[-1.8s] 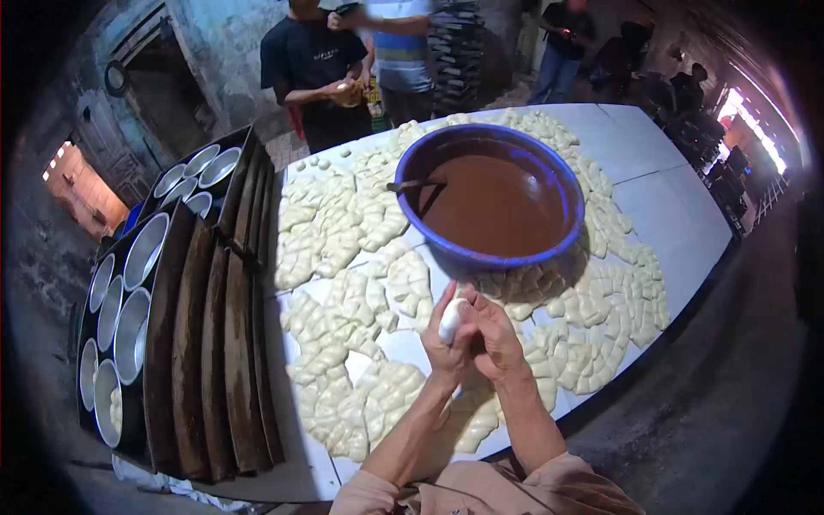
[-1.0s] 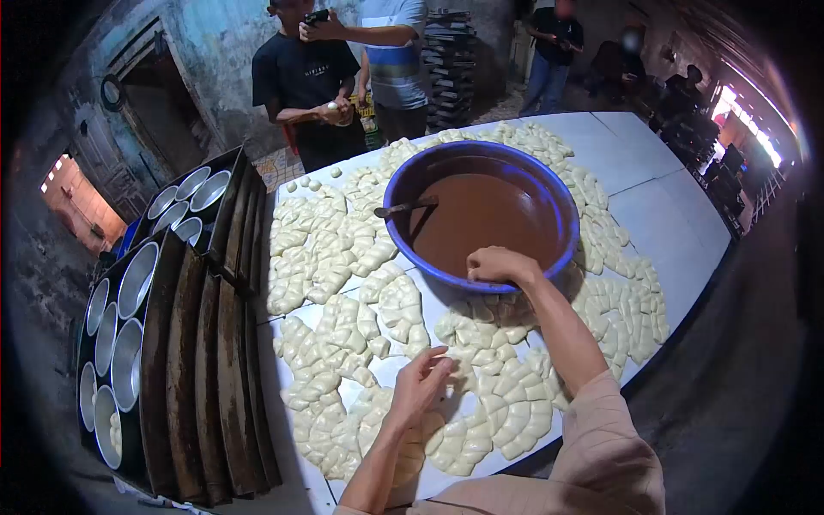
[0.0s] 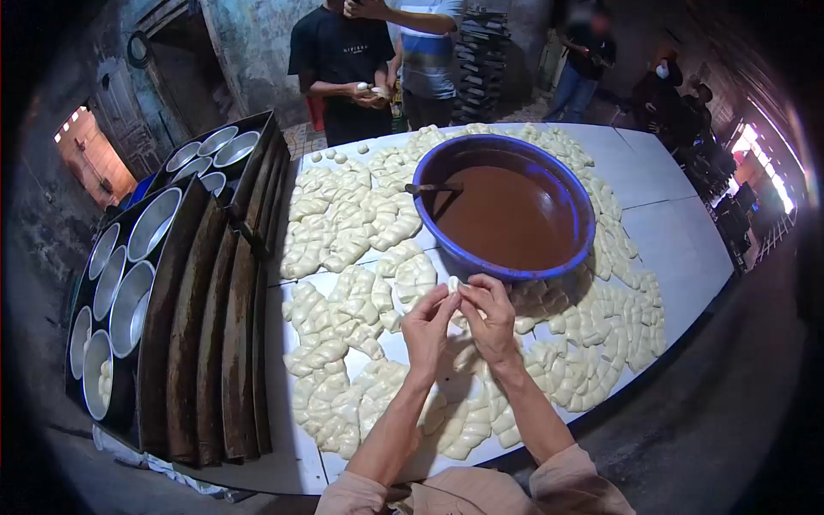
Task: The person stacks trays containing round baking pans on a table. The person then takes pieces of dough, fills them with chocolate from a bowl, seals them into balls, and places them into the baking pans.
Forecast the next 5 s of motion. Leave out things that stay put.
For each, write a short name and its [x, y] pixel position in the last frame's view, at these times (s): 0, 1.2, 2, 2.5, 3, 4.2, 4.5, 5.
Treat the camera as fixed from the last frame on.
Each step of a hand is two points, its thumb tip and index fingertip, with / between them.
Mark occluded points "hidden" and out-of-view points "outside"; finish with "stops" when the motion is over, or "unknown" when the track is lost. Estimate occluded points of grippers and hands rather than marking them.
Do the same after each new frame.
chocolate-filled dough piece: [453, 287] [431, 335] [300, 462] stops
chocolate-filled dough piece: hidden hidden hidden [364, 341] [369, 325] [410, 341] [442, 332] [514, 244]
left hand: [452, 295]/[447, 286] [422, 330]/[427, 329] [291, 473]/[288, 466] [326, 430]/[315, 411] [370, 345]/[363, 320] [404, 351]/[400, 339] [438, 338]/[421, 298] [461, 335]/[433, 297]
right hand: [458, 306]/[461, 286] [436, 309]/[432, 327] [302, 446]/[304, 439] [375, 344]/[376, 334] [374, 337]/[380, 323] [415, 338]/[420, 325] [434, 336]/[429, 321] [517, 233]/[513, 233]

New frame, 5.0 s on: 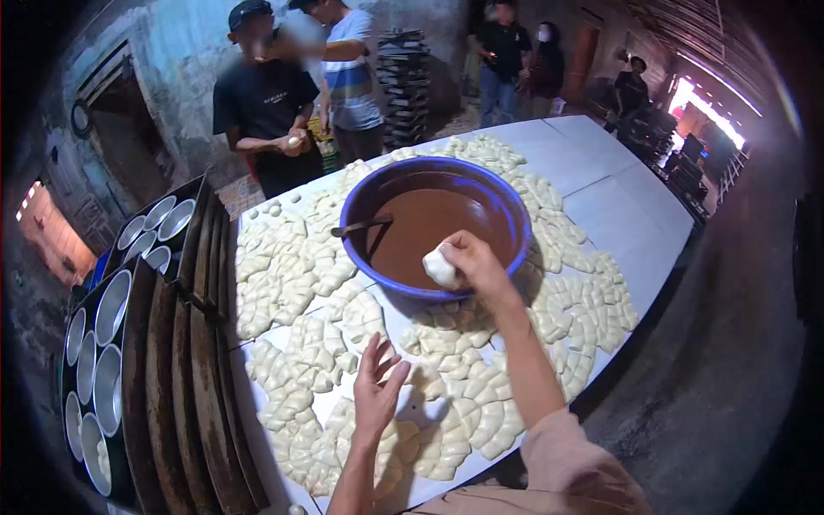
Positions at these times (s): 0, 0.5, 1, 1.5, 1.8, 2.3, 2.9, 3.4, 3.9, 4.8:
chocolate-filled dough piece: [440, 267] [434, 281] [420, 318] [353, 376] [335, 389] [333, 415] [323, 435] [303, 481] outside hidden
left hand: [407, 366]/[373, 335] [405, 386]/[398, 369] [410, 332]/[427, 322] [353, 377]/[355, 367] [348, 385]/[341, 370] [337, 394]/[343, 386] [332, 420]/[337, 408] [321, 462]/[325, 457] outside [315, 493]/[291, 473]
right hand: [440, 255]/[438, 256] [434, 282]/[436, 280] [429, 287]/[425, 292] [372, 385]/[370, 352] [357, 385]/[354, 375] [353, 402]/[350, 395] [342, 421]/[339, 408] [322, 465]/[321, 452] [279, 501]/[277, 495] [340, 372]/[338, 363]

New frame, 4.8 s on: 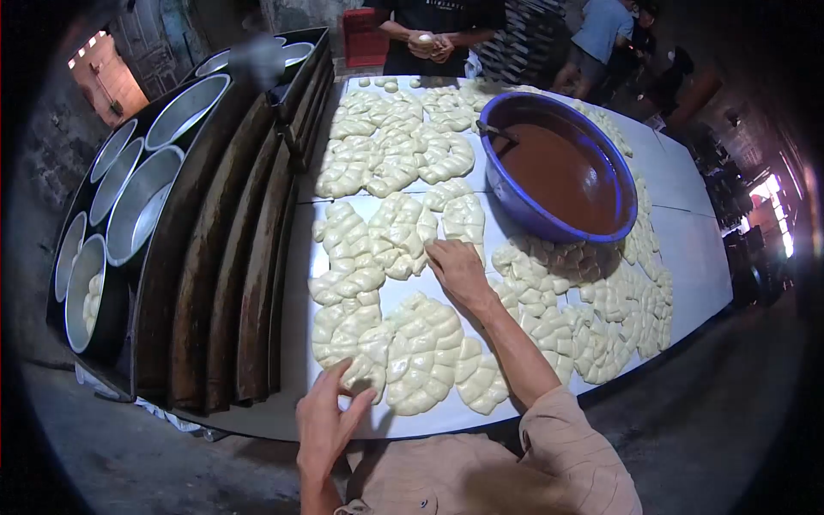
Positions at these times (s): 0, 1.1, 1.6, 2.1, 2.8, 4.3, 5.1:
chocolate-filled dough piece: [431, 250] [482, 234] [480, 261] [523, 272] [548, 214] [463, 304] [399, 323]
left hand: [372, 392]/[347, 362] [483, 274]/[459, 208] [485, 275]/[457, 229] [551, 287]/[507, 233] [487, 317]/[479, 293] [443, 312]/[459, 305] [397, 337]/[393, 325]
right hand: [432, 263]/[434, 252] [490, 239]/[481, 216] [493, 259]/[492, 246] [550, 248]/[536, 244] [547, 213]/[547, 214] [476, 283]/[469, 271] [408, 343]/[403, 320]

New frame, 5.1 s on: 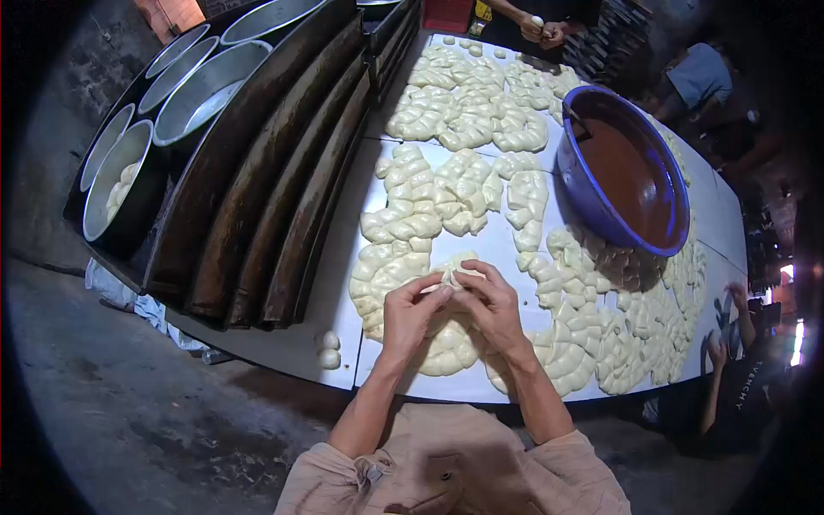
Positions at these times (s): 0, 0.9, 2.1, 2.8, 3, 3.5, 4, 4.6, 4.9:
chocolate-filled dough piece: [452, 276] [438, 307] [390, 338] [339, 349] [342, 350] hidden hidden [343, 350] [343, 350]
chocolate-filled dough piece: hidden hidden hidden hidden hidden [518, 215] [548, 226] [587, 224] [575, 226]
left hand: [447, 290]/[444, 278] [429, 290]/[433, 286] [369, 330]/[382, 329] [338, 367]/[320, 332] [342, 375]/[317, 333] [426, 329]/[413, 284] [517, 241]/[517, 211] [541, 233]/[536, 221] [577, 243]/[565, 221]
right hand: [457, 298]/[457, 274] [441, 307]/[439, 295] [393, 350]/[385, 323] [339, 349]/[340, 337] [354, 340]/[355, 326] [514, 223]/[526, 212] [557, 217]/[552, 215] [589, 210]/[583, 208] [580, 228]/[578, 216]

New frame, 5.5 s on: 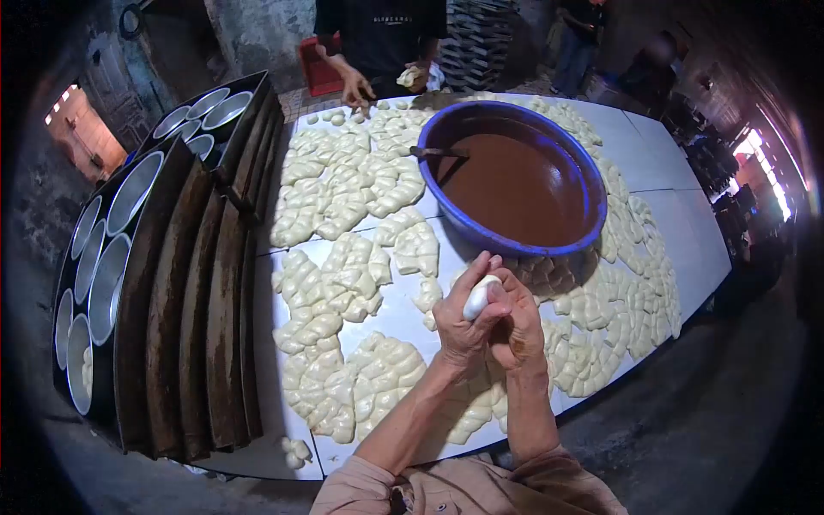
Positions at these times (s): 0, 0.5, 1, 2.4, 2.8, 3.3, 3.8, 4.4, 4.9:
chocolate-filled dough piece: [480, 297] [507, 222] [518, 220] [444, 333] [439, 341] [365, 404] [301, 470] [307, 465] [307, 465]
chocolate-filled dough piece: hidden hidden hidden hidden hidden hidden hidden [441, 328] [454, 313]
left hand: [508, 307]/[477, 253] [478, 317]/[468, 294] [483, 305]/[479, 290] [434, 317]/[440, 309] [430, 343]/[440, 326] [341, 400]/[352, 387] [301, 484]/[270, 466] [299, 467]/[283, 455] [422, 342]/[417, 316]
right hand: [492, 287]/[485, 277] [507, 217]/[507, 215] [516, 198]/[513, 205] [450, 344]/[447, 324] [439, 330]/[450, 327] [365, 418]/[360, 398] [300, 470]/[311, 462] [433, 341]/[447, 328] [458, 311]/[457, 306]

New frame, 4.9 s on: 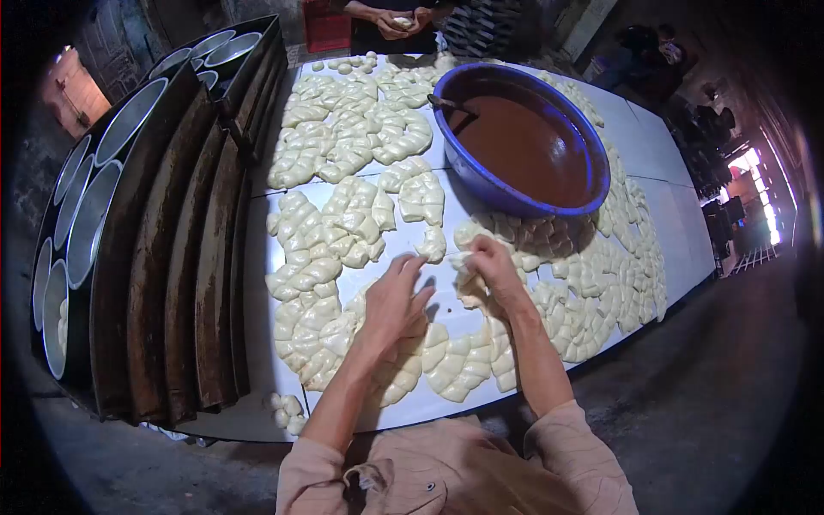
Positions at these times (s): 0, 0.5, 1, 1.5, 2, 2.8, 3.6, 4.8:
chocolate-filled dough piece: [462, 263] [485, 251] [487, 258] [516, 246] [546, 233] [522, 195] [559, 231] [499, 265]
left hand: [431, 289]/[426, 261] [475, 276]/[469, 253] [474, 274]/[475, 252] [508, 271]/[491, 238] [555, 234]/[540, 191] [514, 288]/[502, 269] [540, 222]/[546, 226] [485, 272]/[489, 253]
right hand: [467, 260]/[465, 256] [478, 255]/[478, 240] [480, 265]/[480, 254] [533, 250]/[523, 230] [546, 239]/[546, 220] [522, 191]/[521, 189] [586, 212]/[574, 210] [500, 270]/[508, 251]

